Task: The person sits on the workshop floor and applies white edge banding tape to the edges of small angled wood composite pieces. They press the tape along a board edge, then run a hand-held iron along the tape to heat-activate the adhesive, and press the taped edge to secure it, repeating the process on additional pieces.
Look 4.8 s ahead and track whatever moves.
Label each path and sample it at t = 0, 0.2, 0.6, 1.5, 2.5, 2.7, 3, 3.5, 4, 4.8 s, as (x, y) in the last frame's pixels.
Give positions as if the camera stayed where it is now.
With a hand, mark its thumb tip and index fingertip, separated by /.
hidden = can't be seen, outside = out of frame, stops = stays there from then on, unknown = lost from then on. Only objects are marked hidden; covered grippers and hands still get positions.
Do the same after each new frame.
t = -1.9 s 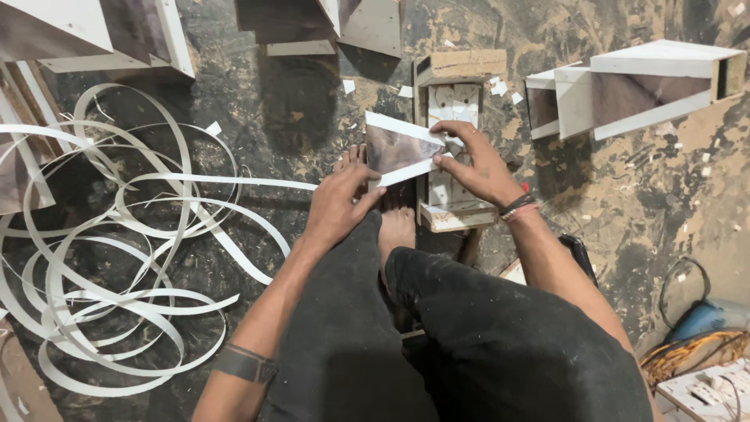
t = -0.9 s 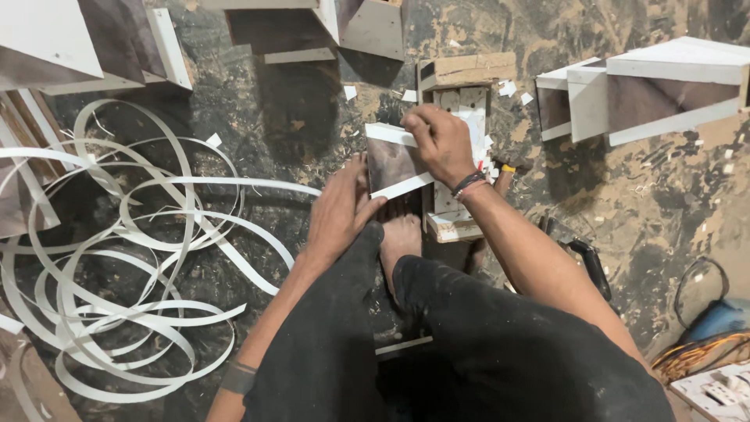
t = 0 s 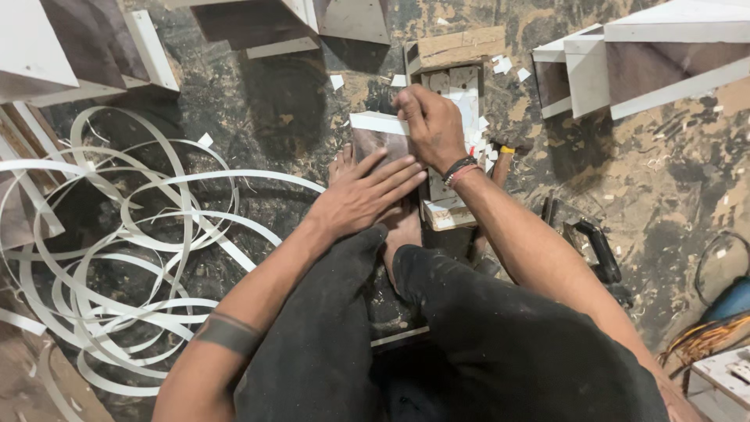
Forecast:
small tapered white and brown wooden piece: (381, 143) (385, 145) (392, 138) (399, 133) (389, 151) (389, 150) (391, 149) (391, 156) (397, 153) (401, 159)
long tangled white edge banding tape: (127, 246) (127, 246) (127, 246) (127, 246) (127, 246) (128, 252) (123, 257) (113, 277) (108, 269) (120, 261)
left hand: (396, 204)/(422, 170) (351, 214)/(384, 187) (357, 204)/(387, 179) (364, 195)/(389, 174) (335, 170)/(332, 149) (303, 200)/(310, 183) (289, 173)/(287, 163) (359, 158)/(360, 132) (387, 169)/(382, 144) (385, 143)/(389, 121)
right hand: (404, 89)/(400, 106) (429, 81)/(412, 99) (465, 101)/(458, 106) (457, 145)/(466, 155) (432, 145)/(434, 142) (433, 145)/(435, 142) (433, 144)/(436, 140) (429, 150)/(441, 131) (428, 160)/(426, 146) (429, 142)/(429, 127)

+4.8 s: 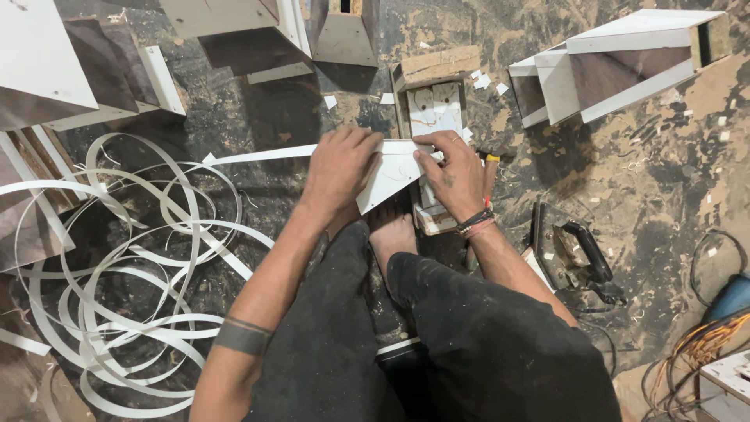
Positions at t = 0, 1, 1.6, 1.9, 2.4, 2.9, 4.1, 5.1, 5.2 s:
small tapered white and brown wooden piece: (393, 171) (398, 165) (392, 169) (388, 172) (354, 195) stops
long tangled white edge banding tape: (131, 267) (134, 275) (135, 275) (134, 278) (129, 276) (134, 280) (136, 285) (149, 272) (149, 272)
black-handled electric iron: (578, 253) (574, 238) (468, 170) (441, 167) (382, 166) (361, 171) (354, 176) stops
left hand: (378, 157)/(380, 137) (383, 144)/(385, 142) (380, 146)/(386, 141) (387, 145)/(385, 140) (350, 147)/(347, 133) (349, 140)/(345, 133) (354, 129)/(346, 106) (318, 176)/(317, 155) (321, 173)/(319, 149)
right hand: (418, 154)/(418, 141) (576, 226)/(586, 223) (475, 157)/(495, 148) (448, 155)/(481, 147) (390, 148)/(422, 134) (371, 128)/(407, 126) (367, 125)/(403, 126) stops

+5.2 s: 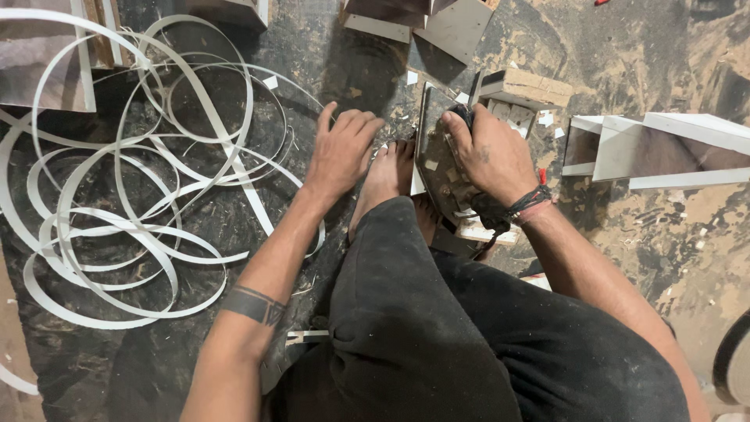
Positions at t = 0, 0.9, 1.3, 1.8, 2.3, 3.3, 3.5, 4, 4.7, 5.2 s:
small tapered white and brown wooden piece: (416, 179) (427, 159) (443, 159) (454, 164) (460, 170) (426, 167) (420, 175) (435, 166) stops
black-handled electric iron: (448, 155) (472, 163) (509, 176) (561, 253) (562, 290) (576, 293) stops
left hand: (372, 143)/(381, 120) (419, 124)/(420, 112) (418, 124)/(417, 113) (424, 141)/(438, 122) (443, 152)/(461, 138) (409, 129)/(406, 119) (404, 135)/(403, 127) (411, 129)/(413, 124) stops
right hand: (448, 116)/(472, 135) (470, 139)/(498, 141) (497, 170)/(523, 164) (565, 232)/(568, 238) (554, 258)/(577, 248) (428, 107)/(436, 109) (407, 102)/(422, 113) (472, 105)/(456, 135) (482, 159)/(493, 165) (484, 129)/(494, 142)

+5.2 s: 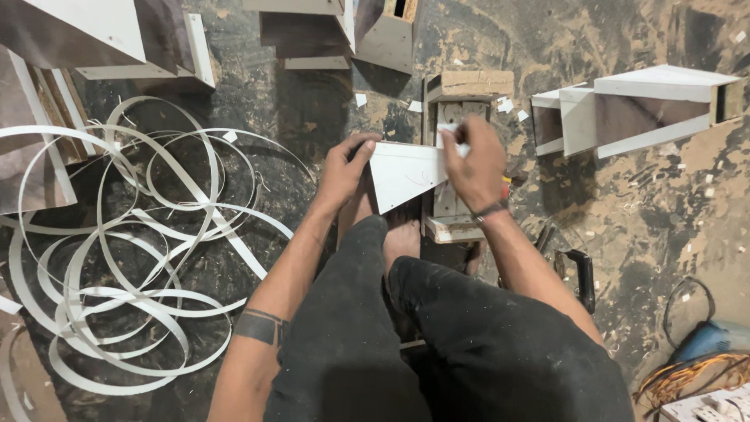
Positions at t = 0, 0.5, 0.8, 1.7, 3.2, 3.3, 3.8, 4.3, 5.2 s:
small tapered white and brown wooden piece: (404, 172) (400, 175) (400, 171) (400, 171) (405, 160) (406, 159) stops
long tangled white edge banding tape: (138, 240) (138, 240) (138, 240) (135, 246) (140, 244) (141, 246) (145, 243) (149, 246) (156, 250)
black-handled electric iron: (575, 277) (575, 277) (575, 277) (575, 277) (575, 277) (575, 277) (575, 277) (564, 264) (471, 198)
left hand: (373, 145)/(378, 138) (369, 150)/(374, 141) (333, 154)/(338, 138) (390, 210)/(389, 187) (393, 205)/(384, 192) (401, 199)/(404, 181) (402, 194)/(402, 185) (406, 190)/(404, 187) (405, 189)/(408, 184)
right hand: (444, 131)/(457, 140) (412, 122)/(426, 132) (477, 130)/(481, 139) (440, 184)/(443, 181) (444, 169)/(449, 165) (444, 168)/(449, 165) (489, 183)/(494, 174) (579, 261)/(575, 266) (476, 190)/(497, 184)

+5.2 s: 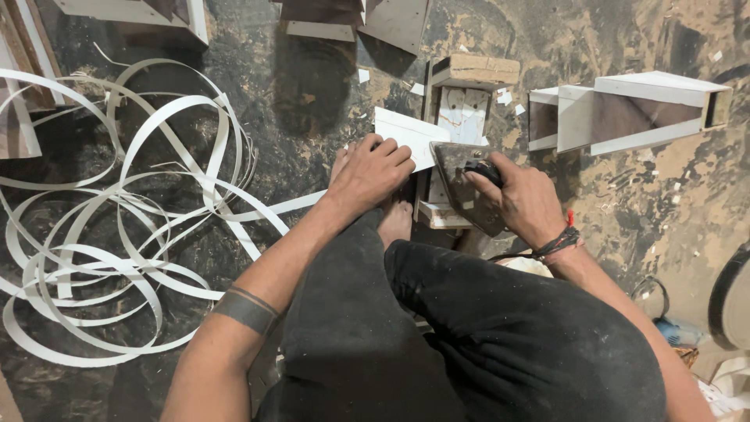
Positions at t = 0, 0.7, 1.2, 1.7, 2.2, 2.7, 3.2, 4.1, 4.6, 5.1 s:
black-handled electric iron: (471, 184) (411, 185) (404, 189) (406, 190) (405, 190) (404, 190) (406, 189) (419, 196) (466, 198) (474, 199)
left hand: (399, 173)/(403, 169) (375, 190)/(366, 173) (369, 183)/(364, 183) (371, 182)/(366, 182) (369, 183)/(362, 187) (335, 204)/(331, 198) (367, 175)/(370, 171) (374, 182)/(369, 177) (372, 181)/(368, 176) (370, 181)/(364, 172)
right hand: (471, 178)/(491, 174) (407, 184)/(431, 170) (400, 186)/(424, 182) (401, 183)/(424, 180) (400, 184)/(423, 182) (399, 185)/(423, 183) (400, 186)/(424, 180) (415, 195)/(440, 184) (464, 191)/(480, 178) (469, 189)/(485, 184)

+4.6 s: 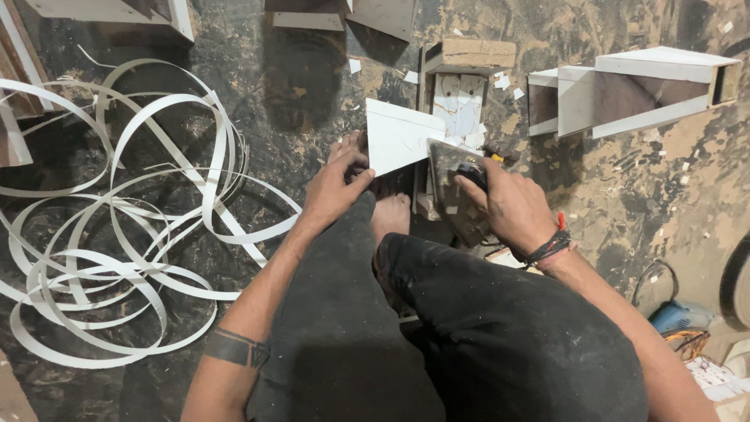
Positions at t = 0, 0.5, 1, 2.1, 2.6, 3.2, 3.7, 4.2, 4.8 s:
small tapered white and brown wooden piece: (400, 136) (399, 134) (403, 136) (379, 125) (400, 132) stops
black-handled electric iron: (463, 188) (471, 188) (522, 214) (558, 255) stops
left hand: (370, 174)/(366, 168) (368, 173)/(361, 164) (371, 179)/(367, 150) (372, 190)/(374, 173) (380, 197)/(397, 170) (341, 202)/(376, 181) (348, 194)/(377, 174) stops
right hand: (462, 180)/(479, 166) (468, 178)/(485, 172) (523, 183)/(524, 189) (351, 123)/(368, 83) (434, 86)/(419, 102) (460, 85)/(431, 100) (441, 144)/(440, 141) (430, 144)/(448, 139) (455, 142)/(449, 140)

